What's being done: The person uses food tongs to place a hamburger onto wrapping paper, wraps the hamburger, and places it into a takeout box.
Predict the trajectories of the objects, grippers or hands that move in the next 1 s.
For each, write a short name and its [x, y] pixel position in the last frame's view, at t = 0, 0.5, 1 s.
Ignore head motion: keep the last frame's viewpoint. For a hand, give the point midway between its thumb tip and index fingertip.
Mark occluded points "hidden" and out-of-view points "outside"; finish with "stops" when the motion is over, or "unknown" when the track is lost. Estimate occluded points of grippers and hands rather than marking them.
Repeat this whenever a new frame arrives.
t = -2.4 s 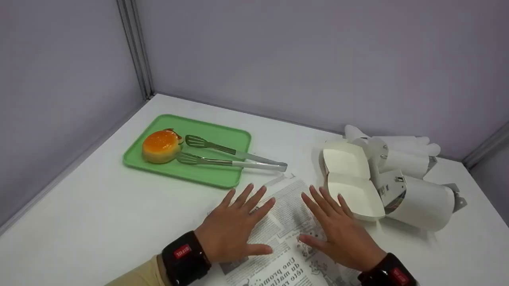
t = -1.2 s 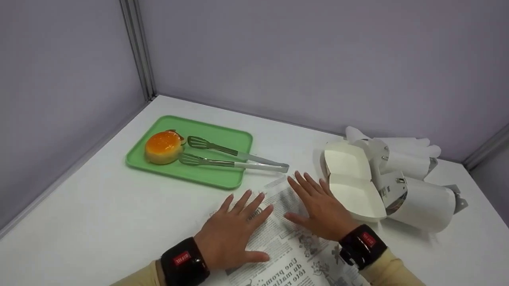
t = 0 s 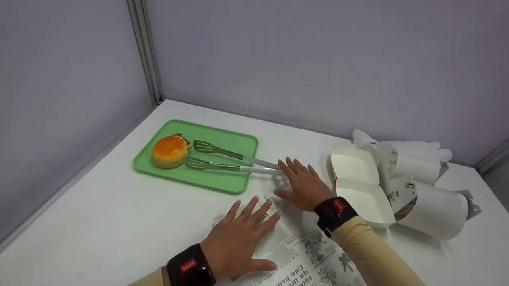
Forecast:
right hand: [277, 175] [272, 171] [266, 168]

